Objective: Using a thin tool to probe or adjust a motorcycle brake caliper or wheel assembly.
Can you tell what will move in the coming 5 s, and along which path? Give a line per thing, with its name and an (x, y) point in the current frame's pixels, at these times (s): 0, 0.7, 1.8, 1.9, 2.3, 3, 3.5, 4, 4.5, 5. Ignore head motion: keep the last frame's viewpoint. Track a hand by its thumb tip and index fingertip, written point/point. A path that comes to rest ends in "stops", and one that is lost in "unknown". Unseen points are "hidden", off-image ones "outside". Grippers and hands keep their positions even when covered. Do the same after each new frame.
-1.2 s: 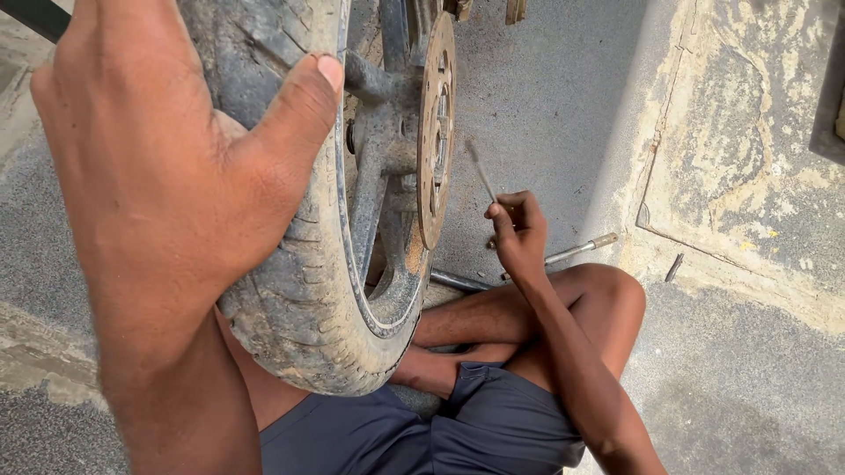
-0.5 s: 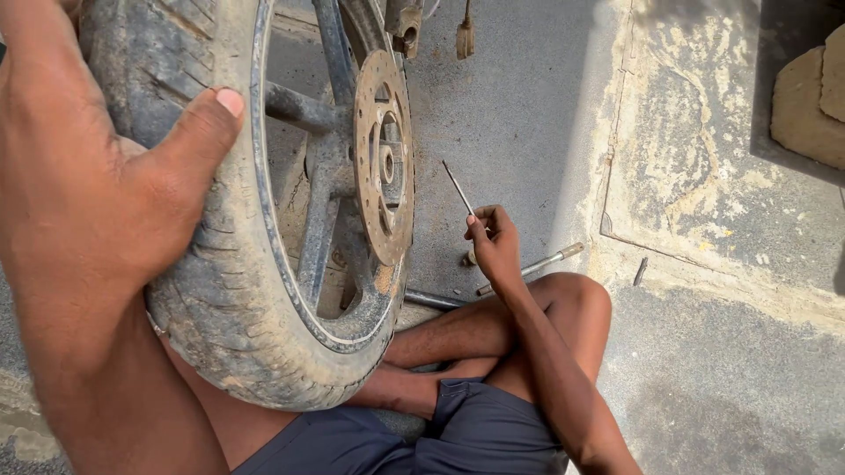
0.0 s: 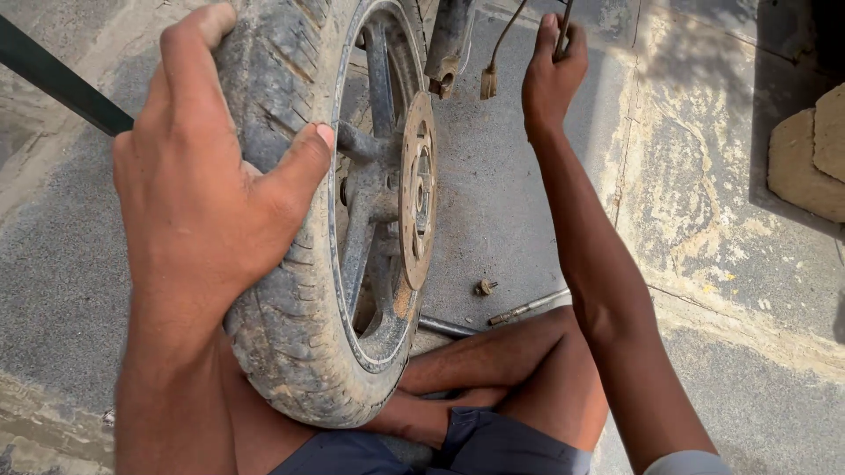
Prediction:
motorcycle wheel with brake disc: (350, 191) (332, 196) (374, 186) (369, 183) (359, 182) (416, 198) (414, 208) (460, 257) (456, 197) (464, 196)
thin metal rod tool: (565, 24) (577, 8) (535, 248) (538, 244) (522, 243) (533, 248) (561, 240) (577, 281) (563, 320) (559, 322)
cable with dirty end fitting: (488, 82) (505, 129) (531, 84) stops
left hand: (326, 129)/(226, 31) (331, 138)/(215, 28) (259, 154)/(214, 74) (253, 147)/(210, 57) (225, 135)/(191, 57) (402, 156)/(346, 100) (416, 157)/(348, 110) (482, 145)/(463, 132) (446, 278)/(433, 232) (521, 385)/(467, 303)
right hand: (547, 21)/(543, 29) outside (532, 245)/(533, 231) (532, 244)/(534, 228) (516, 244)/(515, 228) (527, 225)/(515, 236) (568, 219)/(548, 216) (590, 276)/(562, 258) (483, 360)/(601, 297) (502, 339)/(602, 276)

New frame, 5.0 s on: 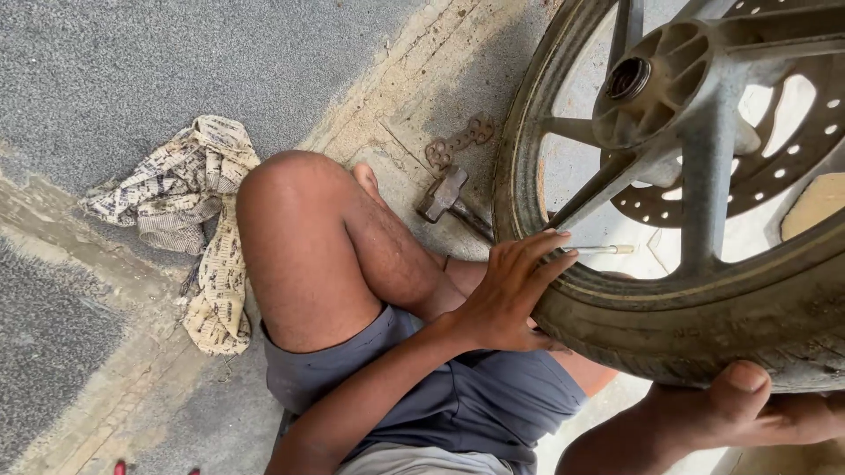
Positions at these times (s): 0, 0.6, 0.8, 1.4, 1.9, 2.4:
motorcycle wheel with brake disc: (700, 139) (717, 142) (720, 144) (765, 179) (735, 167) (721, 108)
thin metal rod tool: (826, 381) (837, 389) (841, 392) outside (751, 417) (737, 417)
left hand: (570, 354)/(567, 250) (561, 352)/(560, 252) (557, 349)/(559, 253) (551, 341)/(557, 265) (536, 337)/(549, 270) (513, 342)/(534, 286)
right hand: (748, 367)/outside (764, 375)/outside (765, 376)/outside (715, 395)/outside (609, 363)/(800, 395) (618, 360)/(802, 399)

